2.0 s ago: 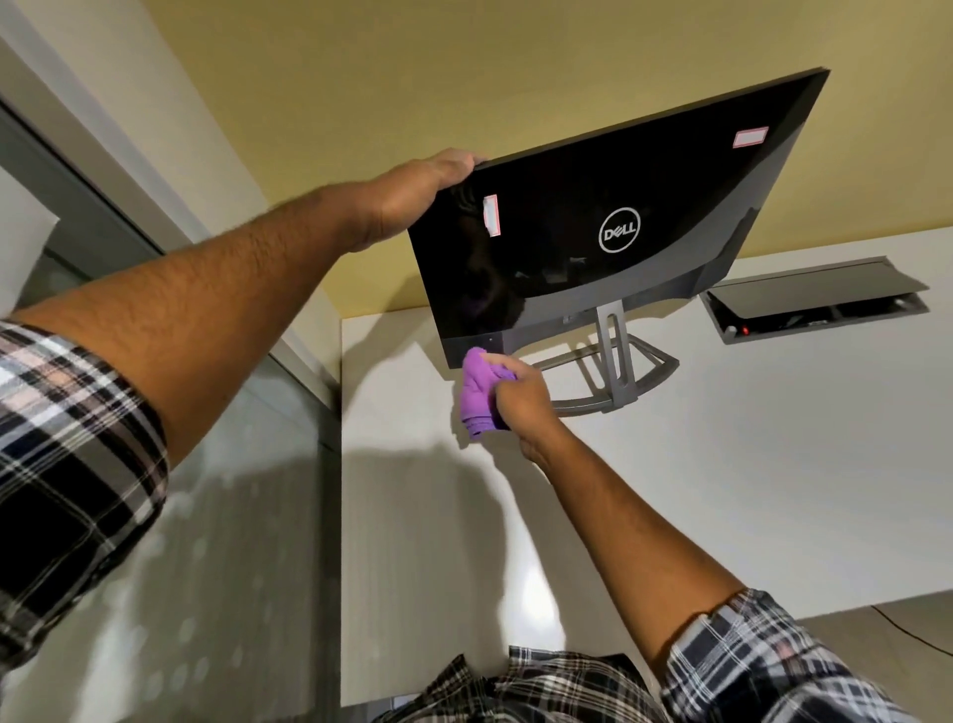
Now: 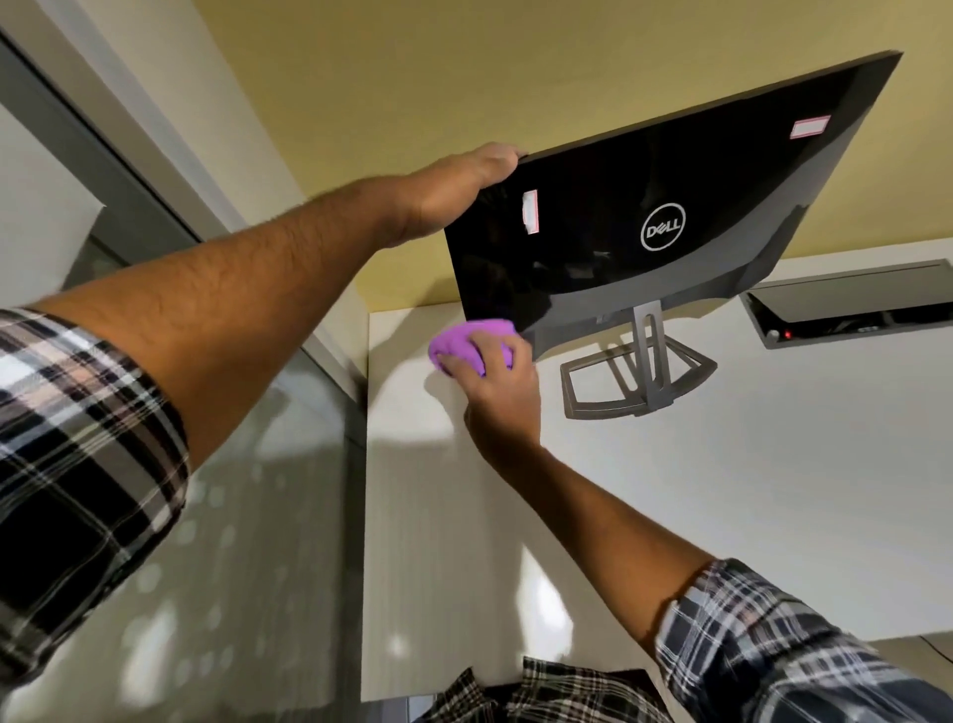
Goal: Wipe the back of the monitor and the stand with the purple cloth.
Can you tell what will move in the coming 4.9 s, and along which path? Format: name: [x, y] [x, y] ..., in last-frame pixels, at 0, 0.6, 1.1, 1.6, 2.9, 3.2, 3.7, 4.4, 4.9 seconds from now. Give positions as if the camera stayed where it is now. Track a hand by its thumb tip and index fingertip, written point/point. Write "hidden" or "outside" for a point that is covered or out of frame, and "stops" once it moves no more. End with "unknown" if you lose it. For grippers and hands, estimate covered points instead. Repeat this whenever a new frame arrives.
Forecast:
purple cloth: [472, 344] [530, 305] [499, 322] [538, 376] [655, 314] [657, 358] [677, 341] [670, 346] [672, 372]
black Dell monitor: [661, 233] [667, 239] [664, 234] [662, 234] [667, 231] [674, 238] [695, 247] stops
left hand: [507, 166]/[520, 165] [505, 170]/[523, 169] [509, 162]/[523, 168] [513, 158]/[515, 167] [516, 163]/[526, 158] [515, 173]/[526, 156] [639, 177]/[590, 132] [630, 171]/[589, 127] [632, 174]/[591, 131]
right hand: [435, 379]/[452, 350] [553, 354]/[515, 306] [517, 351]/[493, 329] [544, 398]/[539, 372] [647, 339]/[663, 298] [634, 380]/[638, 352] [686, 361]/[693, 312] [680, 368]/[680, 326] [662, 371]/[672, 376]

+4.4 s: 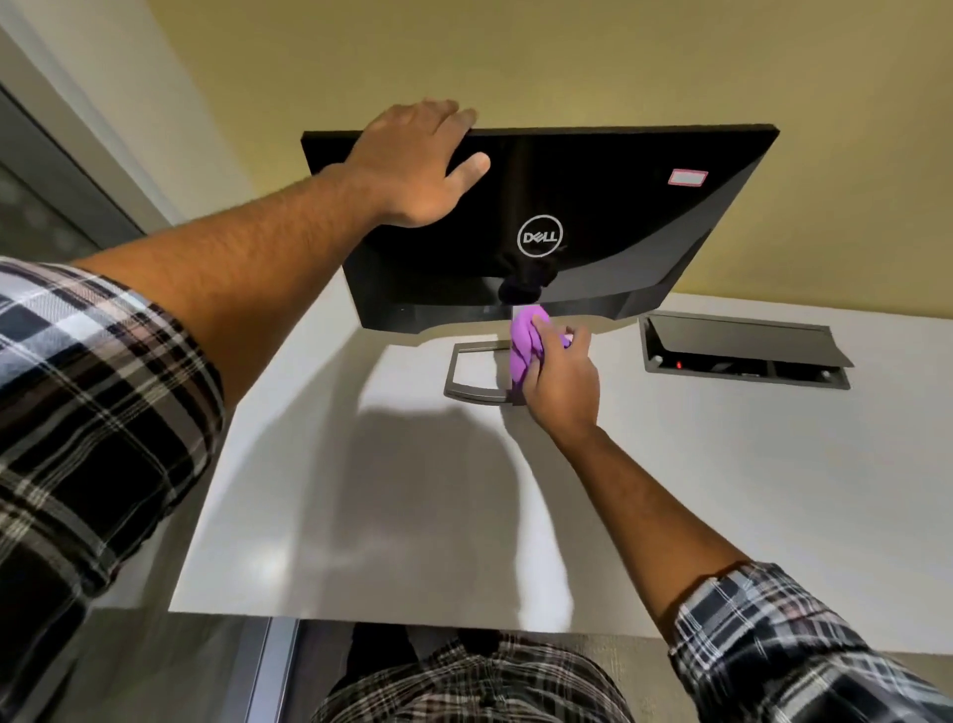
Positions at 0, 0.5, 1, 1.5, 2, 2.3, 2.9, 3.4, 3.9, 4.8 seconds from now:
purple cloth: [529, 341] [522, 365] [519, 334] [519, 331] [537, 407] [582, 365] [575, 368] [583, 378] [581, 386] [542, 422]
left hand: [481, 159]/[465, 110] [481, 163]/[465, 114] [482, 165]/[462, 114] [484, 168]/[464, 114] [488, 174]/[464, 120] [487, 179]/[464, 121] [488, 176]/[464, 118] [488, 177]/[464, 118] [491, 181]/[467, 116] [494, 189]/[467, 125]
right hand: [532, 363]/[543, 325] [510, 361]/[525, 369] [530, 343]/[532, 315] [536, 341]/[540, 316] [534, 413]/[552, 386] [584, 385]/[610, 362] [582, 381]/[581, 366] [582, 380]/[585, 377] [598, 396]/[582, 395] [543, 435]/[552, 434]

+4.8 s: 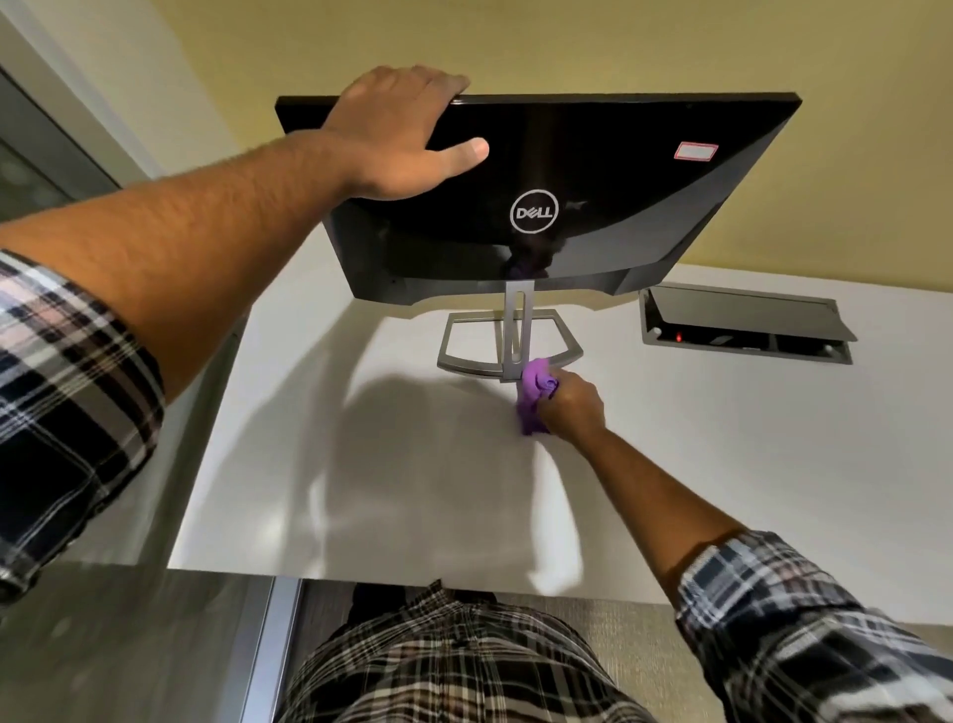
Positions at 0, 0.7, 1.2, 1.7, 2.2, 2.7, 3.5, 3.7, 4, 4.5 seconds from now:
purple cloth: [535, 394] [537, 379] [532, 425] [527, 374] [523, 378] [509, 412] [492, 411] [485, 416] [485, 422] [491, 420]
left hand: [482, 146]/[456, 77] [486, 147]/[460, 76] [486, 154]/[458, 74] [484, 144]/[457, 62] [482, 144]/[457, 66] [485, 138]/[458, 60] [482, 140]/[458, 58] [480, 145]/[456, 63] [483, 142]/[457, 60] [481, 149]/[456, 68]
right hand: [535, 406]/[545, 405] [541, 399]/[537, 373] [532, 435]/[523, 423] [531, 393]/[534, 360] [523, 395]/[530, 368] [508, 385]/[495, 405] [515, 363]/[517, 350] [501, 379]/[516, 352] [494, 377]/[516, 356] [515, 387]/[520, 369]

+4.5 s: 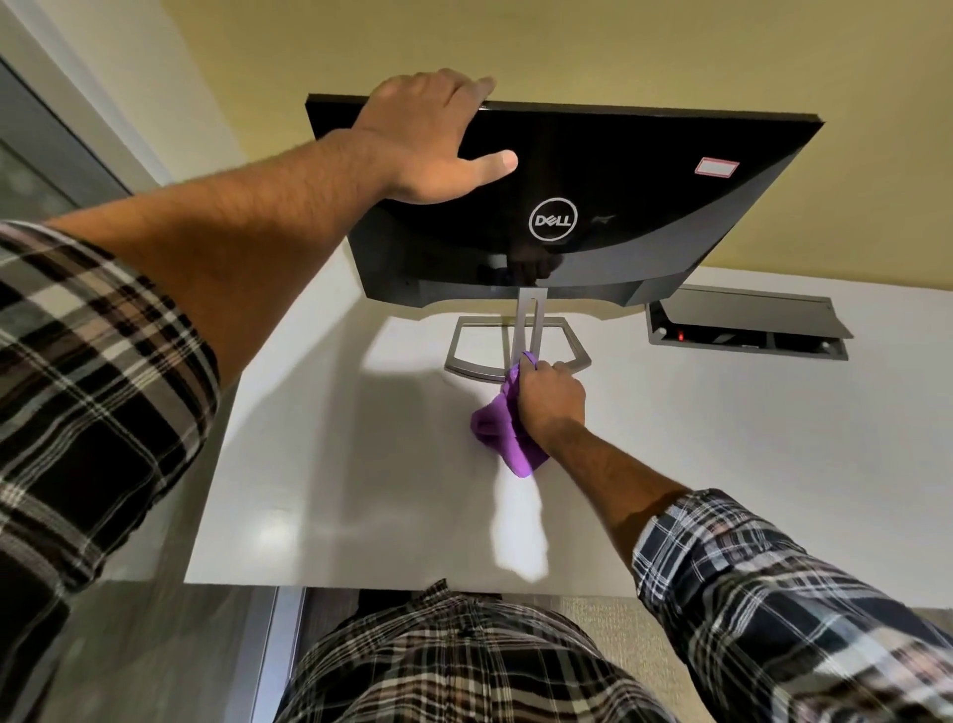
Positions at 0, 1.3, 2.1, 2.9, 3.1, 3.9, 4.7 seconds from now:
purple cloth: [506, 423] [518, 429] [515, 432] [509, 326] [509, 374] [419, 427] [468, 420]
right hand: [530, 390]/[533, 372] [533, 387]/[539, 386] [515, 384]/[523, 367] [531, 297]/[527, 274] [520, 355]/[506, 321] [443, 375]/[434, 355] [464, 368]/[468, 352]

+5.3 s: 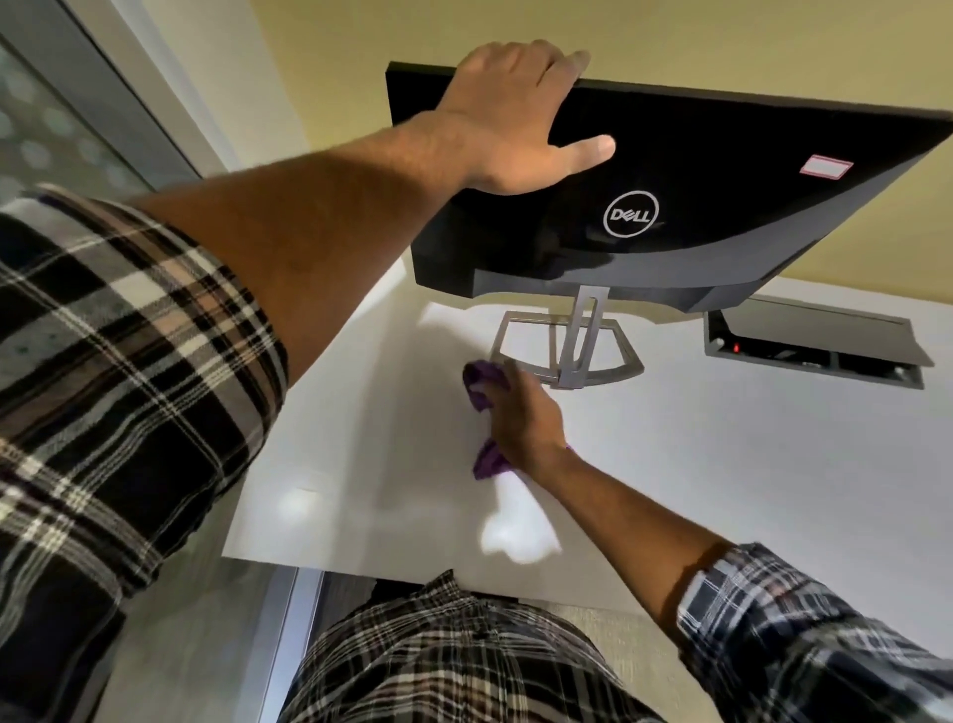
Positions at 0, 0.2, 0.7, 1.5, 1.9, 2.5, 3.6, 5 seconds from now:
purple cloth: [485, 417] [522, 413] [511, 404] [531, 410] [484, 416] [492, 413] [493, 397] [595, 305]
left hand: [601, 145]/[570, 54] [603, 150]/[570, 56] [603, 156]/[572, 61] [603, 158]/[571, 63] [600, 159]/[569, 63] [598, 146]/[570, 56] [598, 137]/[567, 50] [589, 127]/[569, 73]
right hand: [485, 401]/[485, 397] [528, 371]/[552, 359] [523, 383]/[545, 367] [542, 421]/[560, 379] [503, 390]/[509, 371] [493, 359]/[492, 343] [496, 370]/[492, 355] [608, 303]/[642, 287]

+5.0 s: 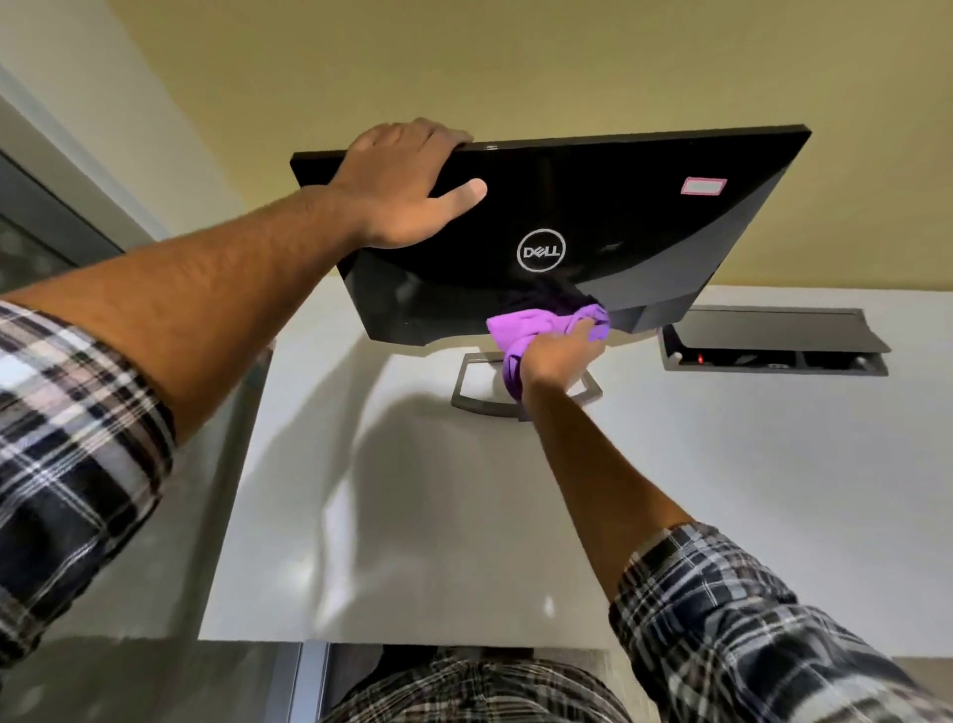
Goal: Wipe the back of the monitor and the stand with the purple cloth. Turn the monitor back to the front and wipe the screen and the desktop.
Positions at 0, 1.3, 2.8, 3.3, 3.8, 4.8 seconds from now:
purple cloth: [536, 335] [502, 234] [514, 533] [561, 572] [571, 587] [571, 587]
black Dell monitor: [541, 255] [547, 276] [551, 331] stops
left hand: [476, 184]/[460, 140] [459, 240]/[457, 189] [475, 527]/[472, 487] [506, 570]/[514, 552] [473, 507]/[452, 483] [321, 321]/[293, 256]
right hand: [548, 332]/[580, 313] [536, 257]/[531, 187] [533, 498]/[550, 436] [601, 539]/[626, 500] [636, 468]/[647, 436] [763, 309]/[845, 252]

